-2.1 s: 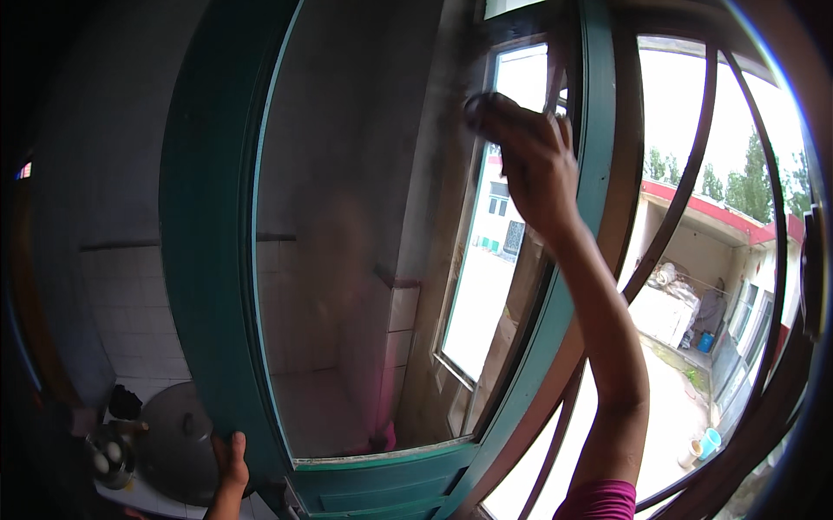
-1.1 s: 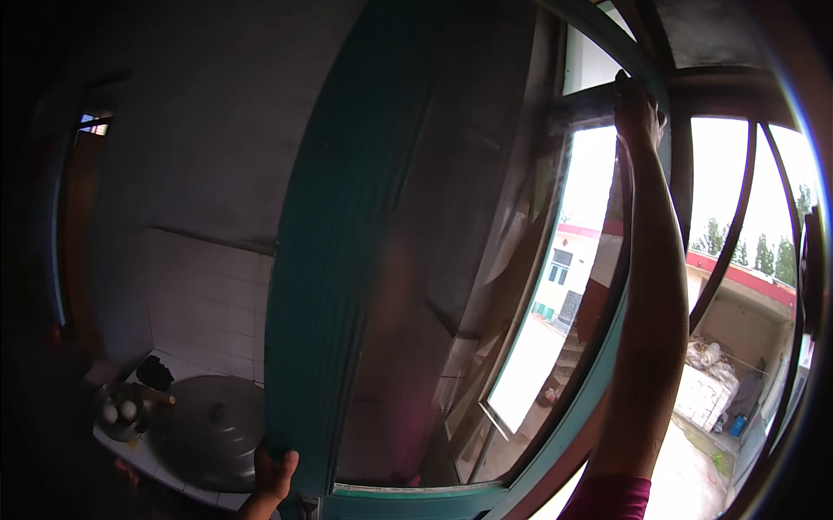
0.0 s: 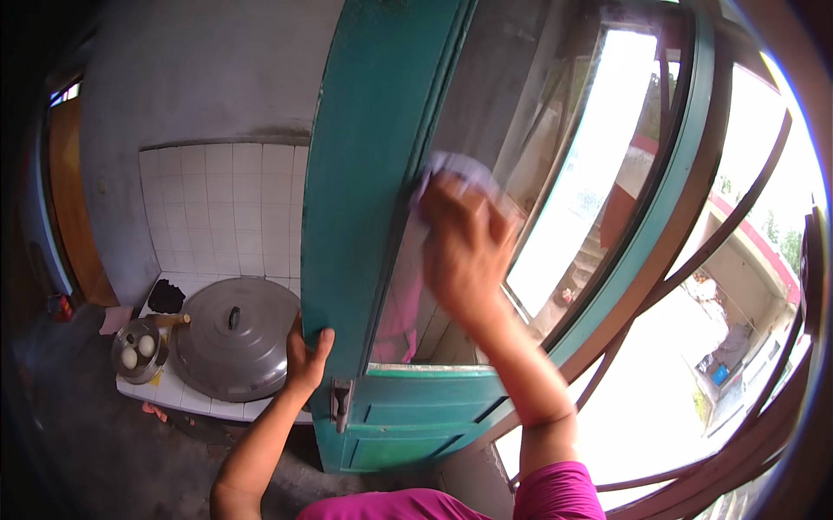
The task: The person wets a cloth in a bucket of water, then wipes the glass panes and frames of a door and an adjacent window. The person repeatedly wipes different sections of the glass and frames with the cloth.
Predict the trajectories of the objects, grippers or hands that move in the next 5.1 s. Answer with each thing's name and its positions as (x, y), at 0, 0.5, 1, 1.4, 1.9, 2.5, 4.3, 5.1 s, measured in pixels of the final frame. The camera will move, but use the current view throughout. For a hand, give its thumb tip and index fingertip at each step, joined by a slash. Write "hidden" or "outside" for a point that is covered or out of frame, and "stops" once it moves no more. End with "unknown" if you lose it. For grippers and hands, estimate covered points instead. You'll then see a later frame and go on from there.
light purple cloth: (458, 179) (485, 194) (481, 222) (528, 208) (533, 219) (652, 73) outside outside
left hand: (330, 330)/(325, 317) (324, 327)/(320, 312) (321, 326)/(319, 315) (320, 324)/(318, 307) (309, 321)/(306, 309) (303, 310)/(300, 313) (321, 322)/(313, 319) (325, 332)/(316, 320)
right hand: (443, 235)/(428, 203) (488, 228)/(464, 208) (473, 264)/(450, 242) (527, 235)/(511, 220) (536, 253)/(518, 232) (642, 102)/(642, 69) (650, 22)/outside outside

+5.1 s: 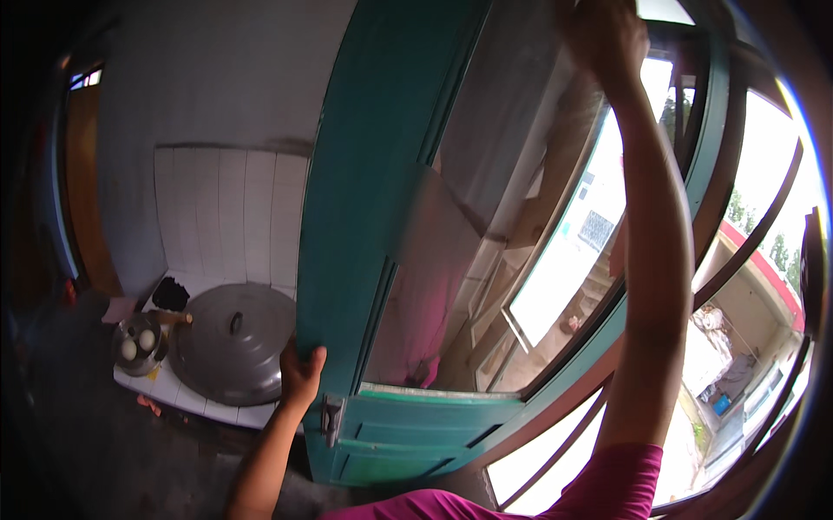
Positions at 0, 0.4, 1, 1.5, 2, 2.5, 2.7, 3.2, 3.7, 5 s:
light purple cloth: (573, 10) (416, 335) (483, 286) (541, 241) (580, 274) (405, 385) (425, 385) (411, 383) (490, 384) (233, 435)
green wooden door with glass pane: (462, 244) (482, 259) (456, 262) (459, 262) (441, 270) (441, 271) (441, 272) (441, 274) (436, 280) (446, 302)
left hand: (318, 347)/(311, 335) (323, 342)/(316, 331) (314, 344)/(312, 347) (306, 339)/(303, 337) (281, 337)/(276, 330) (271, 336)/(263, 326) (275, 336)/(265, 325) (279, 339)/(278, 339) (277, 341)/(268, 330) (214, 393)/(250, 402)
right hand: outside (396, 370)/(385, 353) (567, 135)/(570, 97) (542, 276)/(528, 262) (566, 299)/(575, 280) (410, 406)/(397, 394) (441, 401)/(429, 390) (376, 401)/(365, 391) (492, 399)/(483, 387) (260, 482)/(265, 455)

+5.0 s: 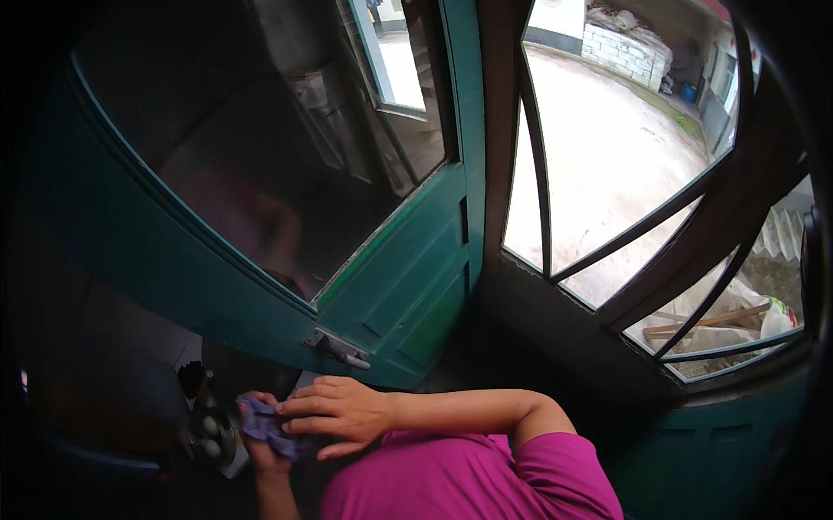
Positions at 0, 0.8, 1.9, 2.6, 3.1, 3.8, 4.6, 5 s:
light purple cloth: (271, 426) (395, 165) hidden outside (334, 130) outside (215, 39) (338, 119)
green wooden door with glass pane: (297, 153) (299, 122) (270, 110) (288, 89) (293, 86) (281, 95) (274, 94) (321, 63)
left hand: (237, 410)/(265, 387) (377, 145)/(403, 145) outside (195, 22)/(215, 16) (240, 102)/(257, 90) (177, 97)/(185, 85) (187, 117)/(189, 99) (340, 167)/(350, 122)
right hand: (318, 442)/(293, 420) (317, 402)/(303, 355) (343, 386)/(320, 366) (353, 384)/(328, 363) (354, 383)/(331, 357) (351, 392)/(327, 364) (349, 400)/(329, 374) (366, 415)/(364, 373)

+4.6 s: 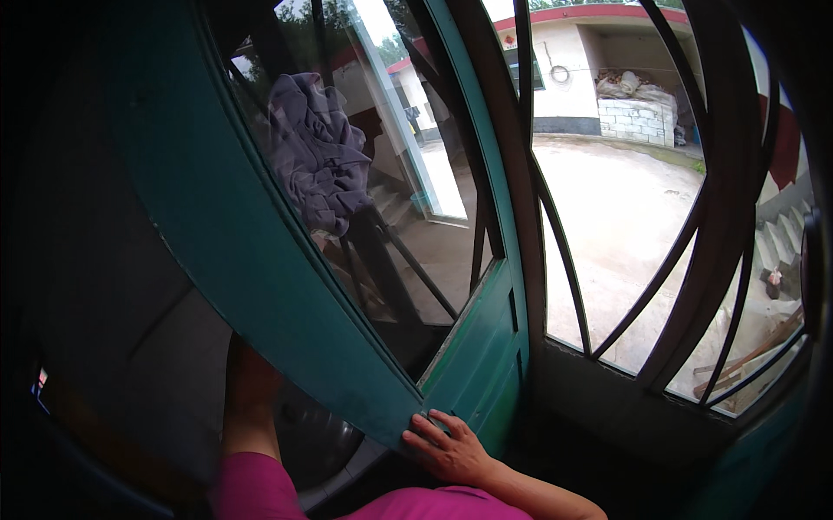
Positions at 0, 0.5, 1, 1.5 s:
light purple cloth: (318, 153) (424, 233) (556, 216) hidden
green wooden door with glass pane: (367, 208) (403, 187) (544, 137) (628, 122)
left hand: (299, 214)/(294, 199) (429, 268)/(430, 235) (603, 311)/(591, 225) unknown
right hand: (419, 459)/(405, 433) (435, 469)/(437, 430) (602, 462)/(590, 429) (700, 387)/(682, 371)

